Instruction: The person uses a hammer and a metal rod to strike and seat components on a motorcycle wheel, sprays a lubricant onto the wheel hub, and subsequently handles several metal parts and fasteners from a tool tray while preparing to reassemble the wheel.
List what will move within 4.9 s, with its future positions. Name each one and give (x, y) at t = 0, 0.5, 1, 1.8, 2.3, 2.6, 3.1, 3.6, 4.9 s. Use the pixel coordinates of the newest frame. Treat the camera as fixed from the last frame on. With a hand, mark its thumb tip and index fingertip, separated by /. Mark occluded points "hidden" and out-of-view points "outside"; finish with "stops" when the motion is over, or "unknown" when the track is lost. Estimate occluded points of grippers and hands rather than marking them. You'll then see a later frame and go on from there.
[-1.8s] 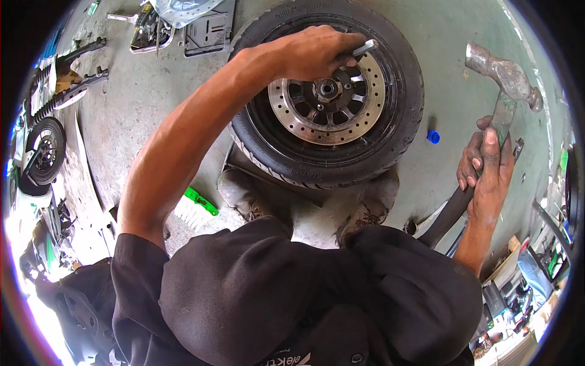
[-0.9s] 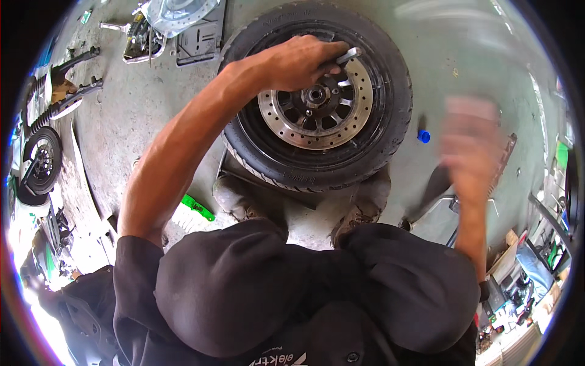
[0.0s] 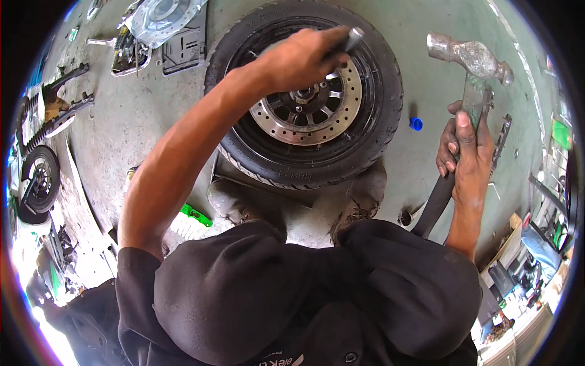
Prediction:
ball-peen hammer: (466, 133) (471, 159) (467, 154) (455, 151) (519, 197) (478, 138) (475, 155) (459, 154) (464, 152)
straight metal rod: (343, 44) (372, 67) (368, 65) (366, 64) (371, 70) (356, 53) (370, 70) stops
left hand: (345, 58)/(348, 39) (367, 80)/(377, 59) (364, 76)/(372, 56) (363, 76)/(368, 52) (365, 80)/(374, 60) (352, 68)/(359, 45) (362, 80)/(371, 62) (364, 81)/(373, 63) (360, 78)/(369, 62)
right hand: (463, 111)/(450, 110) (470, 147)/(458, 142) (464, 145)/(453, 141) (447, 142)/(439, 141) (545, 176)/(538, 155) (470, 119)/(460, 114) (472, 143)/(459, 139) (455, 144)/(444, 143) (461, 137)/(449, 137)

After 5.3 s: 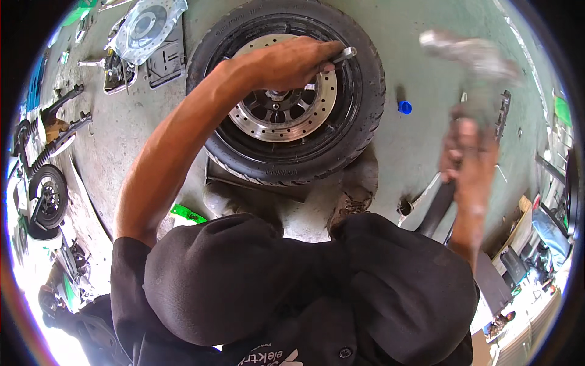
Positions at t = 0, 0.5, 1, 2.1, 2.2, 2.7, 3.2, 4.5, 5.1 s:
ball-peen hammer: (466, 133) (449, 122) (462, 133) (417, 131) (422, 131) (520, 205) (504, 181) (521, 198) (473, 138)
straight metal rod: (337, 58) (332, 56) (342, 53) (351, 61) (354, 60) (345, 52) (351, 57) stops
left hand: (329, 69)/(335, 52) (323, 58)/(330, 37) (341, 66)/(345, 44) (343, 71)/(348, 58) (345, 70)/(350, 56) (344, 65)/(344, 48) (349, 68)/(352, 52) (343, 71)/(348, 55) (338, 71)/(348, 53)
right hand: (464, 116)/(456, 119) (431, 95)/(429, 102) (453, 117)/(445, 119) (408, 117)/(404, 114) (414, 113)/(406, 114) (567, 205)/(566, 178) (532, 167)/(517, 143) (555, 192)/(540, 161) (475, 115)/(461, 116)

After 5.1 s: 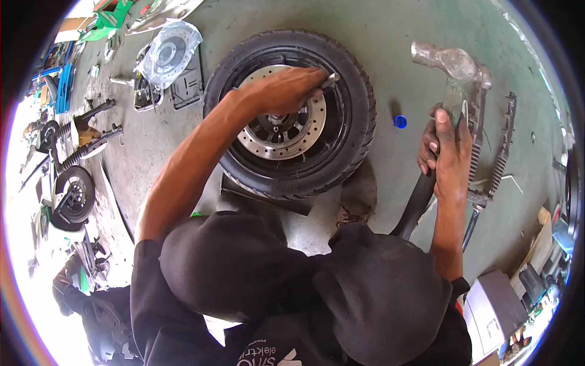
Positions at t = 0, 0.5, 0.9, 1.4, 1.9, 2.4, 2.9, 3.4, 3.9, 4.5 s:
ball-peen hammer: (445, 135) (445, 140) (423, 140) (413, 144) (504, 159) (444, 123) (420, 117) (389, 67) (368, 35) (416, 103)
straight metal rod: (324, 83) (322, 83) (319, 84) (321, 83) (323, 82) (314, 73) (304, 71) (300, 73) (309, 77) (188, 169)
left hand: (317, 94)/(325, 77) (318, 94)/(324, 78) (314, 94)/(320, 80) (315, 95)/(323, 78) (316, 94)/(318, 82) (313, 86)/(317, 68) (306, 83)/(306, 68) (302, 83)/(299, 68) (307, 89)/(305, 77) (190, 159)/(188, 157)
right hand: (440, 111)/(431, 116) (437, 119)/(428, 124) (412, 124)/(407, 128) (400, 127)/(397, 131) (516, 123)/(494, 109) (431, 91)/(428, 104) (396, 89)/(401, 99) (344, 34)/(359, 28) (316, 41)/(324, 9) (399, 83)/(403, 74)

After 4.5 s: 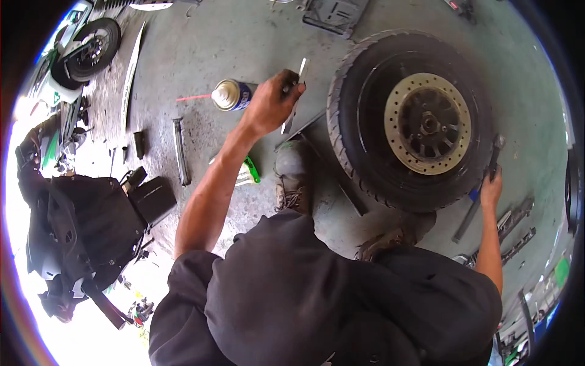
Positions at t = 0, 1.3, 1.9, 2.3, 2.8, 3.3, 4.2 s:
ball-peen hammer: (484, 186) (448, 210) (448, 210) (448, 210) (448, 210) (448, 210) hidden
straight metal rod: (295, 94) (301, 115) stops
blue lubricant spray can with red straw: (236, 94) (236, 94) (236, 94) (246, 97) (257, 86) (496, 206) (478, 232)
left hand: (306, 86)/(297, 80) (309, 122)/(305, 115) (279, 122)/(278, 107) (275, 124)/(275, 116) (270, 98)/(259, 87) (436, 161)/(436, 128) (286, 91)/(288, 94)
right hand: (489, 166)/(494, 162) (463, 145)/(463, 156) (456, 141)/(458, 154) (461, 140)/(469, 145) (420, 110)/(433, 76) (469, 182)/(521, 142) (442, 211)/(459, 165)

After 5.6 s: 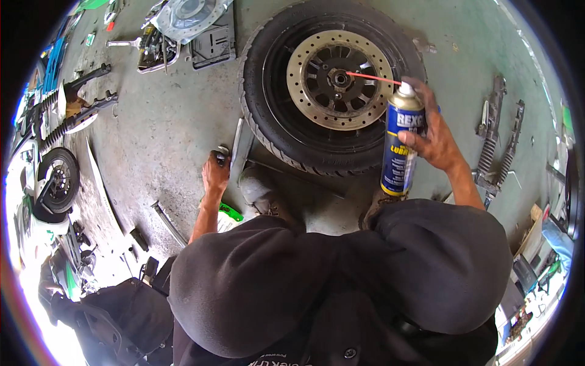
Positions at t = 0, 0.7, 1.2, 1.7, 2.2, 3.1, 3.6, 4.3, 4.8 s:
blue lubricant spray can with red straw: (402, 142) (383, 132) (382, 133) (382, 133) (405, 141) (400, 147) (329, 121) (169, 152) (175, 146)
left hand: (229, 155)/(221, 154) (293, 96)/(292, 102) (294, 100)/(294, 106) (292, 101)/(292, 106) (294, 101)/(294, 107) (296, 102)/(292, 105) (320, 149)/(300, 99) (202, 145)/(184, 147) (222, 162)/(219, 160)
right hand: (402, 136)/(406, 81) (381, 122)/(384, 72) (378, 122)/(383, 74) (378, 121)/(382, 73) (406, 127)/(414, 83) (406, 132)/(414, 93) (357, 130)/(368, 37) (310, 81)/(305, 35) (435, 73)/(440, 67)

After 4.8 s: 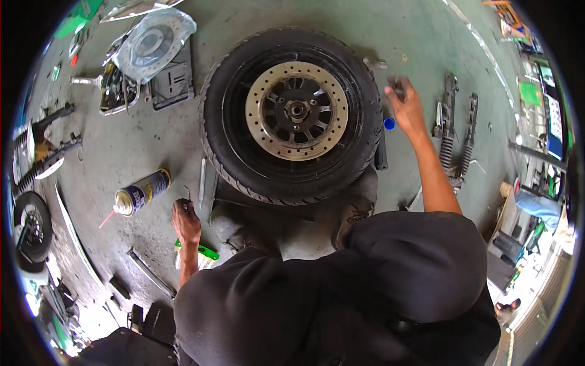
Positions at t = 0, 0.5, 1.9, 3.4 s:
ball-peen hammer: (381, 151) (385, 138) (353, 155) (347, 135)
L-shaped hex key: (189, 197) (270, 136) (286, 131) (271, 104)
left hand: (189, 203)/(186, 202) (257, 147)/(250, 142) (277, 135)/(272, 129) (265, 108)/(259, 103)
right hand: (385, 89)/(390, 82) (380, 145)/(389, 128) (351, 173)/(350, 169) (349, 141)/(340, 141)

